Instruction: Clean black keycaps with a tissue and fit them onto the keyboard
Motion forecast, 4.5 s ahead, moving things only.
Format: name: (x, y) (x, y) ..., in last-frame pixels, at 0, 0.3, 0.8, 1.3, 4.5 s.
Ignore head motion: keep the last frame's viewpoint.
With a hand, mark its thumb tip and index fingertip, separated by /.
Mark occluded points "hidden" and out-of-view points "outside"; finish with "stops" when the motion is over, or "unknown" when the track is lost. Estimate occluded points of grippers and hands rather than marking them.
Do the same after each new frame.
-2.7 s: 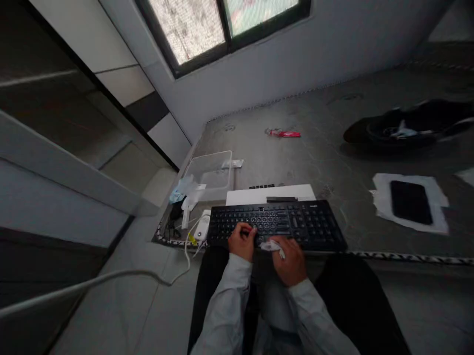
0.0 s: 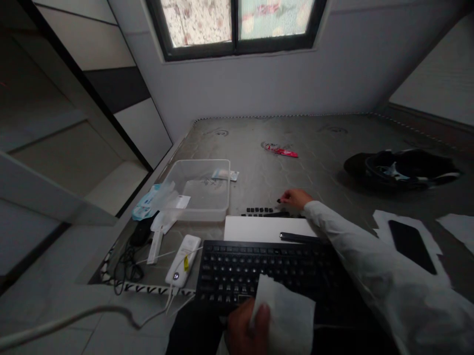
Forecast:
crumpled white tissue: (285, 316) (272, 310) outside outside (285, 347)
black keycap: (279, 200) (294, 222) (288, 348) hidden (290, 344)
left hand: (261, 307)/(267, 312) (259, 301)/(258, 293) outside/(271, 336) outside/(274, 333) outside/(277, 336)
right hand: (282, 201)/(282, 202) (299, 226)/(297, 225) outside/(286, 354) outside outside/(288, 335)

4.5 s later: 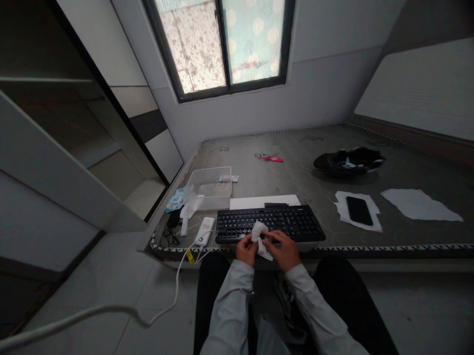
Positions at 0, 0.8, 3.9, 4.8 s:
crumpled white tissue: (261, 239) (241, 236) stops
black keycap: (262, 236) (274, 232) (255, 228) (257, 225)
left hand: (261, 242)/(258, 237) (234, 234)/(233, 234) stops
right hand: (263, 241)/(262, 234) (273, 235)/(275, 231) (256, 225)/(258, 228) (258, 223)/(261, 226)

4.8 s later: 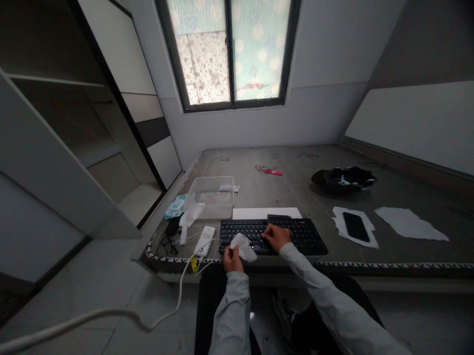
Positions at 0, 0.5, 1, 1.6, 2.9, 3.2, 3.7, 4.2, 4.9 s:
crumpled white tissue: (243, 248) (242, 247) (244, 243) (248, 237) (251, 236) (253, 239) (268, 253) (267, 259) (264, 258)
black keycap: hidden hidden hidden (264, 207) (269, 195) (273, 219) (266, 255) hidden hidden
left hand: (236, 245)/(234, 245) (235, 243)/(233, 246) (237, 240)/(236, 242) (242, 234)/(240, 238) (246, 234)/(243, 237) (249, 239)/(247, 240) (269, 257)/(269, 255) (266, 258)/(261, 256) (262, 256)/(262, 256)
right hand: (263, 234)/(266, 236) (264, 235)/(267, 237) (293, 214)/(297, 216) (274, 199)/(276, 199) (270, 195)/(270, 197) (274, 219)/(273, 221) (269, 255)/(268, 257) (277, 257)/(270, 256) (270, 255)/(265, 254)

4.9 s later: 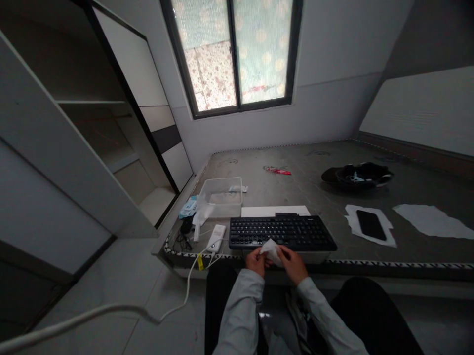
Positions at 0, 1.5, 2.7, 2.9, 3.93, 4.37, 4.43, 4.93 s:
crumpled white tissue: (271, 251) (273, 257) (276, 253) (274, 249) (273, 266) (268, 263) (269, 263) (270, 257)
left hand: (269, 250)/(270, 250) (256, 256)/(254, 244) (253, 254)/(251, 242) (258, 250)/(259, 247) (270, 260)/(266, 255) (263, 258)/(261, 258) (263, 258)/(261, 258) (264, 260)/(259, 253)
right hand: (276, 249)/(272, 248) (272, 254)/(269, 244) (274, 249)/(273, 243) (275, 247)/(271, 246) (276, 256)/(270, 253) (271, 265)/(271, 258) (272, 262)/(273, 260) (277, 259)/(275, 253)

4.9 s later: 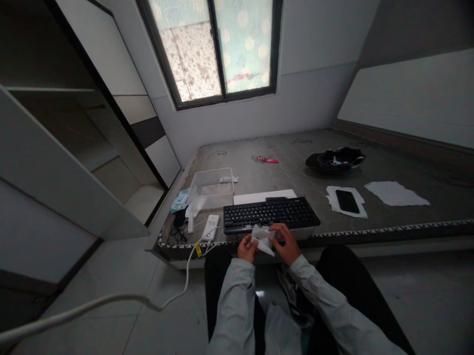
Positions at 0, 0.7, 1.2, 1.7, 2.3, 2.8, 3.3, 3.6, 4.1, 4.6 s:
crumpled white tissue: (263, 238) (263, 242) (264, 240) (257, 242) (254, 240) stops
black keycap: hidden (262, 241) (263, 238) (269, 226) (255, 220) stops
right hand: (270, 238)/(267, 233) (264, 243)/(261, 238) (265, 241)/(263, 238) (269, 228)/(268, 227) (256, 220)/(255, 220) stops

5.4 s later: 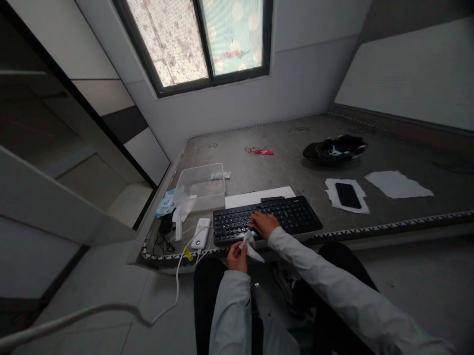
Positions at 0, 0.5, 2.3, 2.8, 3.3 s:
crumpled white tissue: (250, 247) (254, 248) (240, 239) (244, 237) (248, 235)
left hand: (247, 244)/(243, 243) (250, 246)/(244, 245) (233, 234)/(232, 239) unknown
right hand: (250, 225)/(252, 225) (250, 225)/(250, 224) (259, 181)/(260, 183) (255, 190)/(254, 189) (256, 186)/(256, 187)

